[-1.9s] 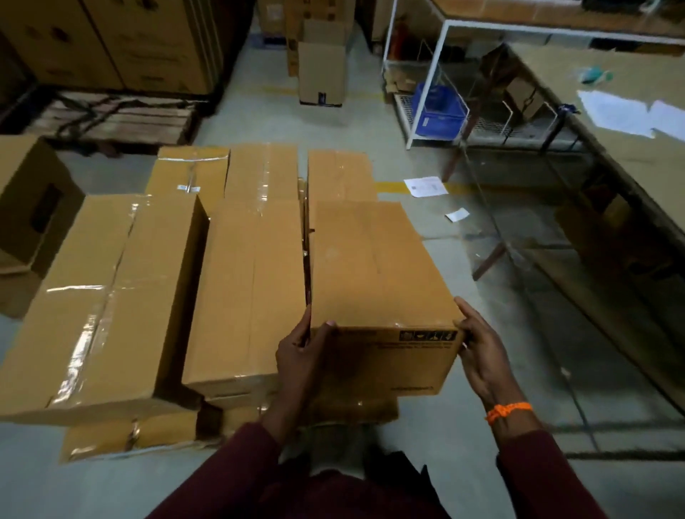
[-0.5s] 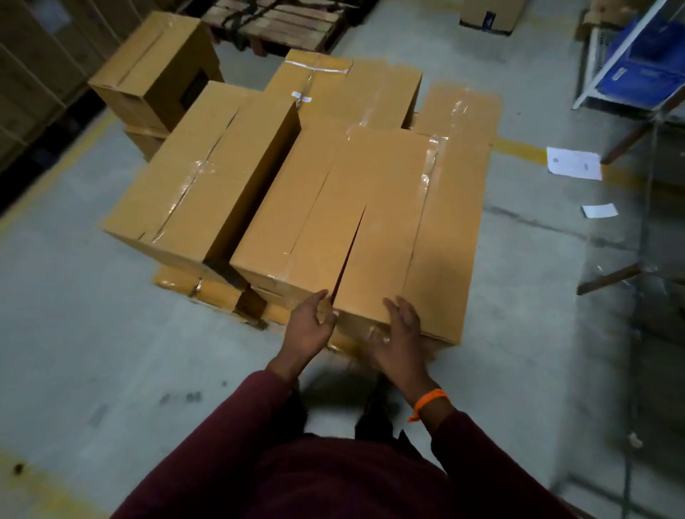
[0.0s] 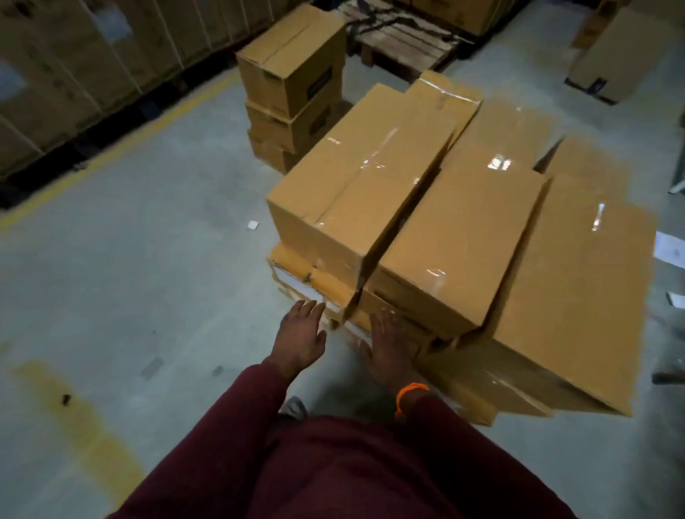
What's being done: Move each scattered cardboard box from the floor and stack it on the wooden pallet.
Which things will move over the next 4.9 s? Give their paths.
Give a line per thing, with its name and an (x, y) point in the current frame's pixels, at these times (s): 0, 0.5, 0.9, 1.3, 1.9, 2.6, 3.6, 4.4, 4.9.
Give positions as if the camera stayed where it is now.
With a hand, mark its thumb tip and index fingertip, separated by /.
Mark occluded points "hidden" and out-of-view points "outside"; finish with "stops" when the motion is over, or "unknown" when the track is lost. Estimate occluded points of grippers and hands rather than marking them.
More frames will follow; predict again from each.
brown cardboard box: (292, 59) (292, 59) (292, 59) (292, 59) (292, 59) (295, 50) outside outside outside
left hand: (325, 331)/(319, 302) (210, 282)/(208, 264) (152, 165)/(147, 153) (143, 101)/(145, 92) (212, 46)/(216, 45) (256, 17)/(254, 23) outside outside outside
right hand: (360, 338)/(372, 310) (239, 263)/(259, 255) (183, 165)/(199, 159) (182, 117)/(201, 117) (239, 64)/(253, 74) (280, 41)/(279, 53) outside outside outside

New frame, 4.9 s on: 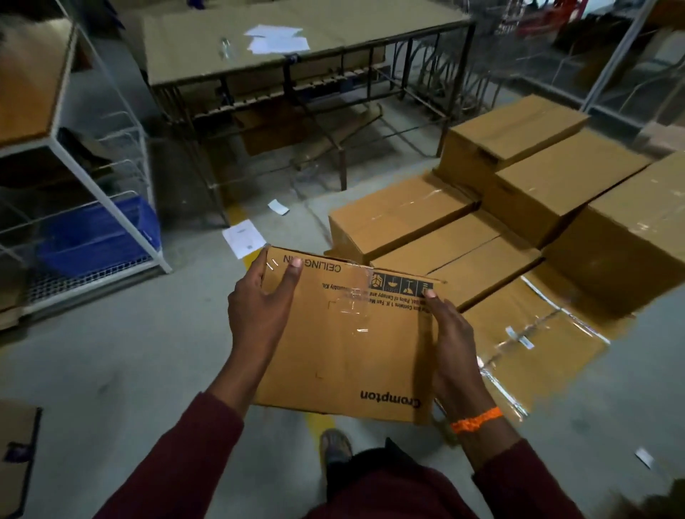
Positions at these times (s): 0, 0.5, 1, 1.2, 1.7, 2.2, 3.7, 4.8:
brown cardboard box: (348, 335) (281, 147) (304, 72) (357, 102) (382, 144) (398, 140) (413, 196) (413, 196)
left hand: (293, 252)/(275, 245) (257, 91)/(256, 93) (295, 46)/(303, 42) (334, 109)/(339, 116) (330, 174)/(335, 175) (347, 165)/(358, 170) (440, 390)/(459, 392) outside
right hand: (429, 293)/(413, 295) (365, 141)/(356, 148) (379, 97)/(375, 103) (381, 139)/(391, 150) (357, 192)/(372, 220) (373, 199)/(383, 226) (434, 421)/(436, 424) outside

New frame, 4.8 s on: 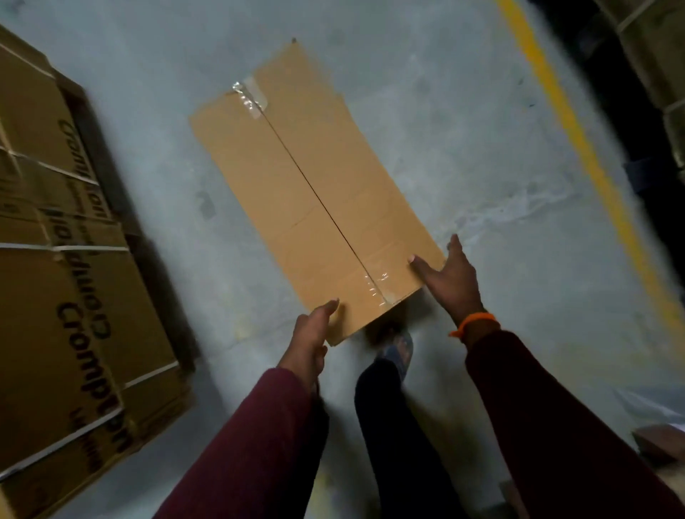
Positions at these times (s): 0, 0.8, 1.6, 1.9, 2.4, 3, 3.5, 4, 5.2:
brown cardboard box: (316, 198) (286, 336) outside outside outside outside outside outside hidden
left hand: (339, 298)/(322, 311) outside unknown
right hand: (409, 258)/(448, 241) outside unknown

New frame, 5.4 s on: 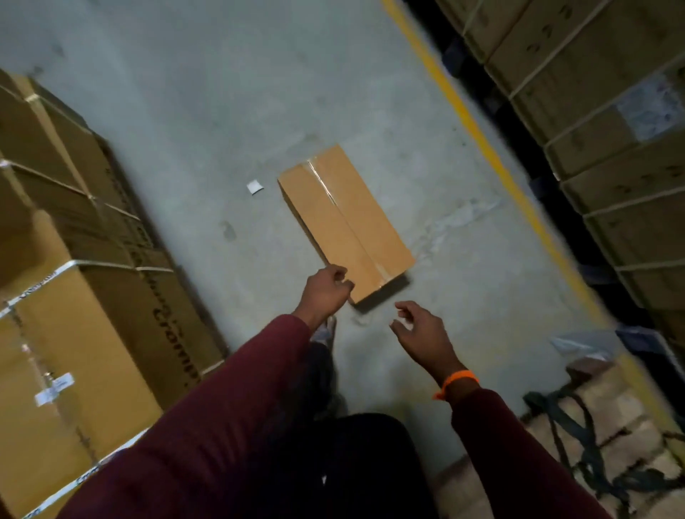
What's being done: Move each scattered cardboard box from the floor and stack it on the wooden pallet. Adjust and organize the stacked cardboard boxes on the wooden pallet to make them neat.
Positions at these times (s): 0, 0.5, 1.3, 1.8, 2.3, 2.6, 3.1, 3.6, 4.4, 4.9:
cardboard box with a torn end: (346, 225) (340, 219) (358, 314) (183, 501) outside outside outside outside (88, 424) (88, 424)
left hand: (353, 285)/(347, 274) (362, 278)/(355, 277) (296, 288)/(284, 288) unknown
right hand: (392, 326)/(396, 311) (392, 261)/(407, 258) (446, 273)/(429, 275) unknown

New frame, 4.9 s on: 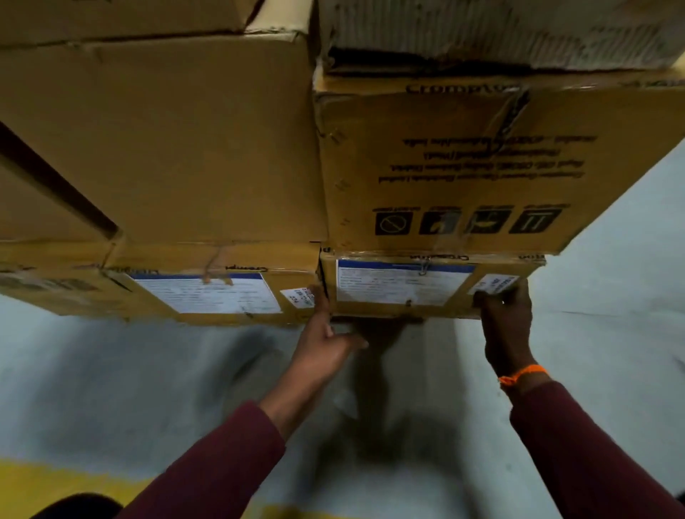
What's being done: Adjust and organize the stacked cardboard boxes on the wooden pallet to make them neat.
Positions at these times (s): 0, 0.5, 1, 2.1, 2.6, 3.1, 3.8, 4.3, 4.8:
left hand: (363, 337)/(338, 277) (302, 294)/(256, 268) (222, 291)/(220, 290) outside outside outside (95, 235)/(38, 232) (79, 247)/(71, 255) (328, 277)/(294, 246)
right hand: (477, 295)/(493, 274) (441, 295)/(474, 280) (297, 372)/(310, 347) (100, 282)/(86, 268) (99, 277)/(84, 263) (125, 274)/(100, 254) (157, 299)/(111, 264) (282, 281)/(246, 251) (380, 314)/(376, 281)

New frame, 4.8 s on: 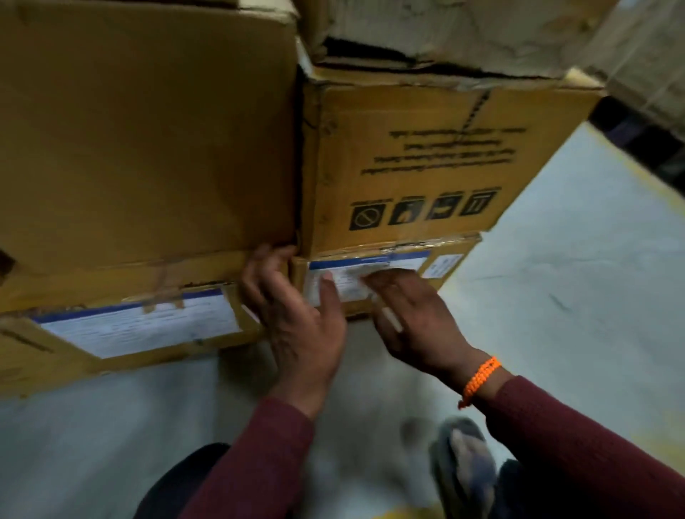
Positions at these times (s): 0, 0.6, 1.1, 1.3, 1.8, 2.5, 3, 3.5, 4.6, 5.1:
left hand: (334, 275)/(293, 250) (332, 288)/(308, 260) (625, 250)/(553, 212) outside outside outside outside outside outside outside
right hand: (378, 304)/(369, 273) (423, 266)/(459, 236) (620, 216)/(623, 179) outside outside outside outside outside outside outside

